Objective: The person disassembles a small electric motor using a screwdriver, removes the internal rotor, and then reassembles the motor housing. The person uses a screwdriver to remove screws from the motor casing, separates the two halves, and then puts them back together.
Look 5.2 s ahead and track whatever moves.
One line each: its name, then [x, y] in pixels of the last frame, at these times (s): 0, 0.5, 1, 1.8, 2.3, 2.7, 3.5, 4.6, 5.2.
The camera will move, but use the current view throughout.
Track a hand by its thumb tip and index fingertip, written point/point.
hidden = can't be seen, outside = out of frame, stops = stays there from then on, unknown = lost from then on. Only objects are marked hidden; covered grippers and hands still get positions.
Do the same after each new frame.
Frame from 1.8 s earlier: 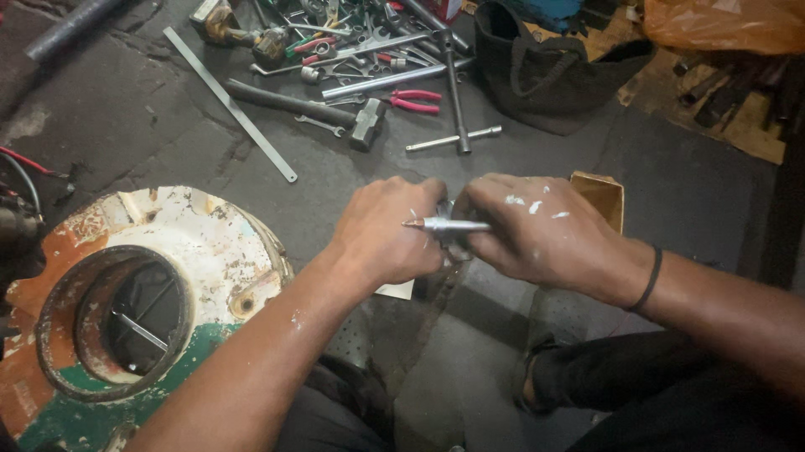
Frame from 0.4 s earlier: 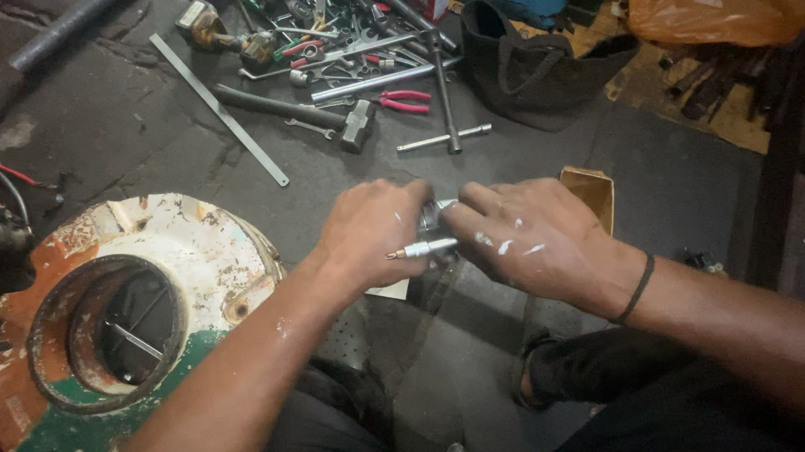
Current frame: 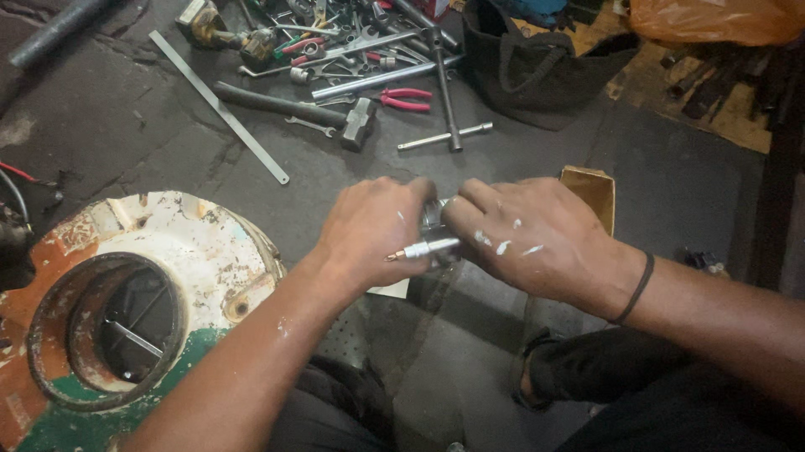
screwdriver with black and orange handle: [447, 244] [448, 237] [452, 241] [457, 228] [460, 233] [464, 231] [434, 231] [471, 173] [493, 185]
black blocky pump housing: [431, 226] [434, 222] [433, 226] [433, 239] [435, 222] [436, 221] [350, 139] hidden hidden
black cylindrical motor cover: hidden hidden hidden hidden hidden hidden [368, 128] [421, 167] [462, 164]
left hand: [428, 250]/[418, 210] [421, 249]/[424, 208] [418, 257]/[422, 213] [421, 248]/[422, 214] [430, 244]/[425, 208] [434, 249]/[422, 211] [402, 172]/[349, 144] [406, 217]/[376, 174] [390, 204]/[371, 168]
right hand: [465, 239]/[475, 224] [466, 231]/[471, 216] [461, 247]/[473, 219] [461, 245]/[460, 215] [466, 245]/[468, 212] [465, 244]/[472, 211] [414, 245]/[437, 241] [452, 130]/[446, 138] [507, 114]/[474, 132]

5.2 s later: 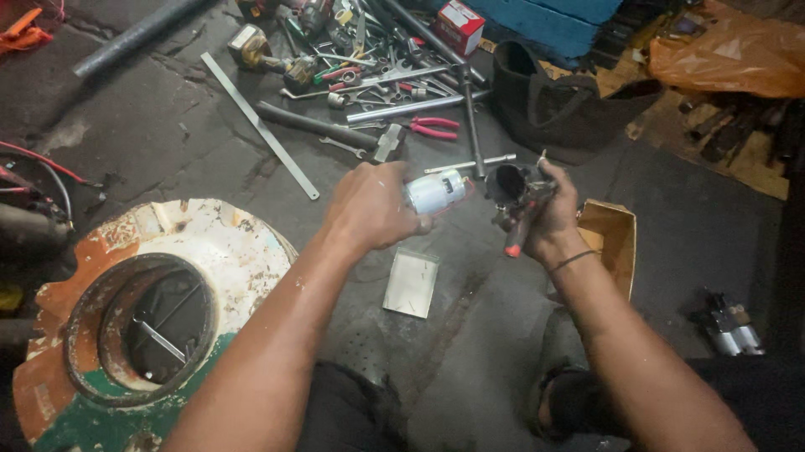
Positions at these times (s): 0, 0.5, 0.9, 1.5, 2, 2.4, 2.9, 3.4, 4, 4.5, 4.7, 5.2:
screwdriver with black and orange handle: [527, 211] [509, 228] [504, 242] [505, 271] [544, 154] [562, 208] [586, 207] [587, 220] [568, 245] [558, 254] [555, 251] [558, 234]
silver cylindrical electric motor: [435, 192] [428, 195] [428, 219] [428, 222] [451, 174] [495, 222] [512, 231] [516, 226] [508, 217] [507, 231] [508, 233] [508, 226]
black blocky pump housing: hidden hidden hidden hidden [410, 182] [460, 222] [454, 222] [447, 198] [458, 160] [451, 188] [452, 191] [450, 181]
black cylindrical motor cover: [508, 188] [503, 202] [478, 223] [506, 305] stops
left hand: [426, 224]/[408, 188] [417, 229]/[399, 195] [414, 250]/[392, 222] [412, 252]/[397, 223] [437, 209]/[419, 143] [486, 251]/[487, 166] [449, 253]/[450, 194] [428, 213]/[418, 172] [436, 176]/[444, 157] [450, 152]/[445, 159] [450, 151]/[449, 159] [442, 140]/[434, 138]
right hand: [544, 144]/[510, 159] [519, 159]/[483, 182] [494, 181]/[485, 209] [482, 274]/[504, 263] [517, 120]/[513, 141] [519, 226]/[513, 213] [529, 244]/[546, 212] [532, 239]/[547, 214] [541, 216]/[533, 224] [524, 227]/[498, 232] [513, 242]/[498, 242] [512, 236]/[515, 250]

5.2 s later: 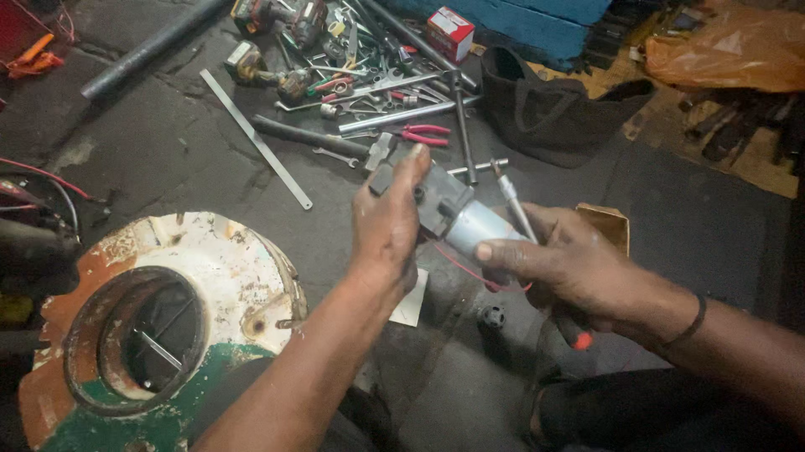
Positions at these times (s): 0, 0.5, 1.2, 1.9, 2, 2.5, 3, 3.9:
screwdriver with black and orange handle: [533, 244] [528, 242] [530, 241] [532, 241] [531, 247] [541, 233] [543, 241] [551, 242]
silver cylindrical electric motor: [484, 236] [478, 238] [478, 236] [478, 235] [478, 240] [498, 213] [499, 238] [504, 248]
black blocky pump housing: [425, 192] [419, 195] [417, 192] [404, 182] [406, 187] [401, 188] [405, 188] [396, 200]
left hand: [415, 153]/[412, 149] [407, 150]/[417, 155] [399, 146]/[405, 153] [377, 136]/[392, 144] [373, 138]/[392, 145] [361, 139]/[389, 137] [364, 135]/[394, 148] [355, 143]/[399, 158]
right hand: [485, 247]/[493, 260] [482, 251]/[478, 251] [478, 243]/[477, 242] [479, 245]/[476, 238] [483, 255]/[472, 241] [507, 234]/[483, 202] [514, 279]/[486, 215] [517, 292]/[489, 219]

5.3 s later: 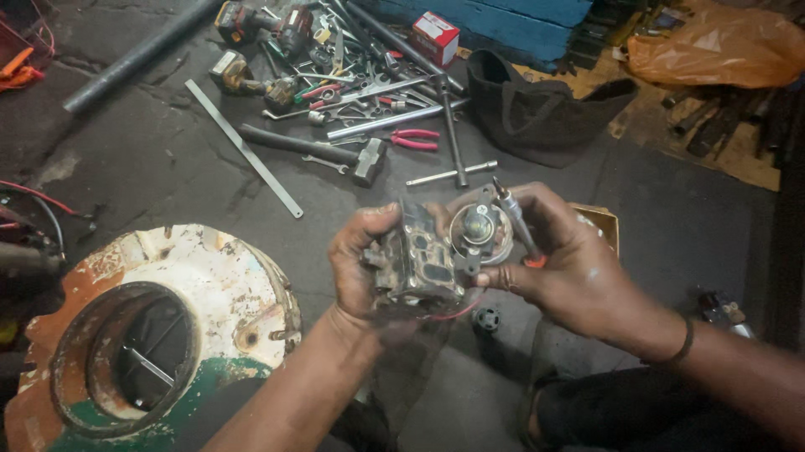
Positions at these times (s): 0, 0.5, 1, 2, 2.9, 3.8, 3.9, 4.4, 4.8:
screwdriver with black and orange handle: [527, 242] [530, 241] [593, 232] [523, 222] [541, 206] [537, 205] [536, 206] [540, 198] [534, 206]
silver cylindrical electric motor: [481, 232] [481, 228] [482, 235] [467, 222] [473, 225] stops
left hand: [383, 207]/[437, 227] [391, 210]/[439, 223] [394, 219]/[443, 232] [379, 212]/[427, 219] [390, 216]/[433, 227] stops
right hand: [477, 282]/[479, 214] [482, 281]/[484, 214] [534, 246]/[526, 200] [533, 227]/[529, 258] [548, 211]/[553, 217] [543, 214]/[550, 215] [544, 216]/[550, 218] [546, 210]/[551, 210] [543, 217]/[545, 215]

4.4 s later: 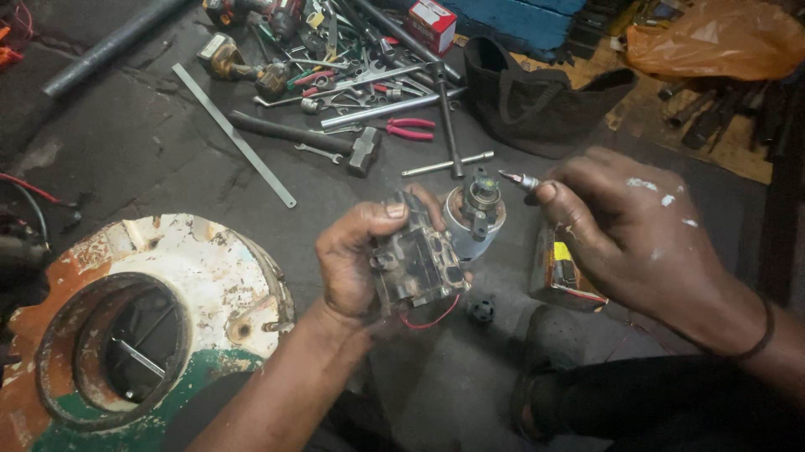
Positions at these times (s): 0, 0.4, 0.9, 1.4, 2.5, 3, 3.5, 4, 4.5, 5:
screwdriver with black and orange handle: [538, 187] [532, 196] [573, 196] [578, 212] [541, 233] [530, 237] [535, 233] [535, 241] stops
silver cylindrical electric motor: [474, 218] [471, 220] [468, 217] [485, 226] [456, 213] [481, 222] [493, 217] [497, 232] [495, 241] [492, 240]
black blocky pump housing: [418, 259] [414, 259] [415, 263] [427, 278] [411, 241] [410, 241] [413, 223] [407, 226] [403, 227] [400, 226]
left hand: [386, 208]/[433, 219] [385, 208]/[431, 219] [387, 210]/[429, 219] [412, 234]/[446, 238] [379, 186]/[443, 201] [374, 181]/[447, 199] [358, 186]/[431, 191] [360, 181]/[418, 195] [365, 173]/[415, 196] [361, 169]/[410, 187]
right hand: [544, 199]/[549, 199] [541, 206]/[543, 205] [538, 210]/[535, 205] [523, 238]/[524, 206] [483, 243]/[495, 203] [491, 216]/[478, 206] [513, 207]/[496, 204] [511, 214]/[497, 225] [509, 231]/[482, 226] [509, 244]/[476, 215]

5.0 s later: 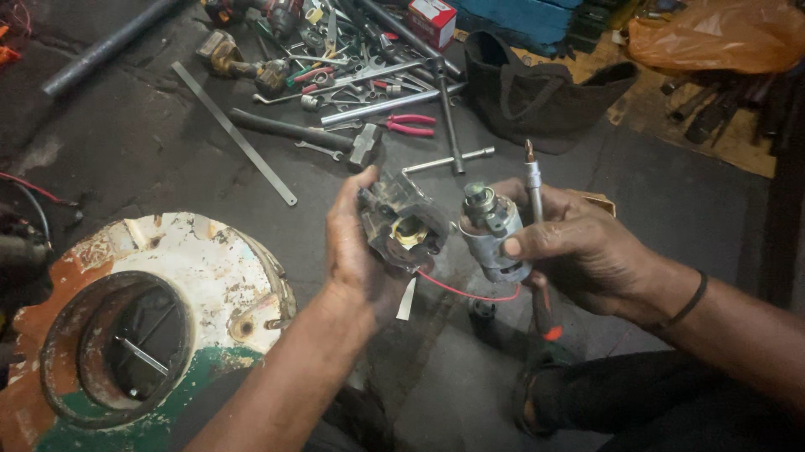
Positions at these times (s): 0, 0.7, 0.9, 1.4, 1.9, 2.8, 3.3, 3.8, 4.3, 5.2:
screwdriver with black and orange handle: [540, 239] [546, 234] [549, 236] [553, 238] [555, 237] [574, 228] [590, 217] [585, 219] [577, 220] [560, 249]
silver cylindrical electric motor: [496, 239] [494, 240] [495, 241] [500, 240] [503, 236] [547, 209] [561, 191] [553, 194] [543, 200] [513, 221]
black blocky pump housing: [402, 225] [397, 218] [399, 218] [402, 214] [398, 218] [414, 173] [407, 174] [407, 183] [418, 220] [448, 275]
left hand: [363, 168]/[413, 186] [353, 168]/[406, 180] [352, 167]/[405, 178] [356, 172]/[409, 181] [353, 167]/[401, 178] [377, 161]/[408, 182] [381, 167]/[415, 183] [399, 201]/[415, 177] [383, 162]/[434, 182] [452, 226]/[468, 234]
right hand: [513, 243]/[479, 214] [499, 263]/[490, 215] [503, 266]/[496, 214] [507, 267]/[502, 211] [512, 258]/[503, 212] [554, 173]/[524, 192] [570, 156]/[551, 177] [561, 167]/[539, 178] [560, 194]/[531, 183] [507, 211]/[502, 213]

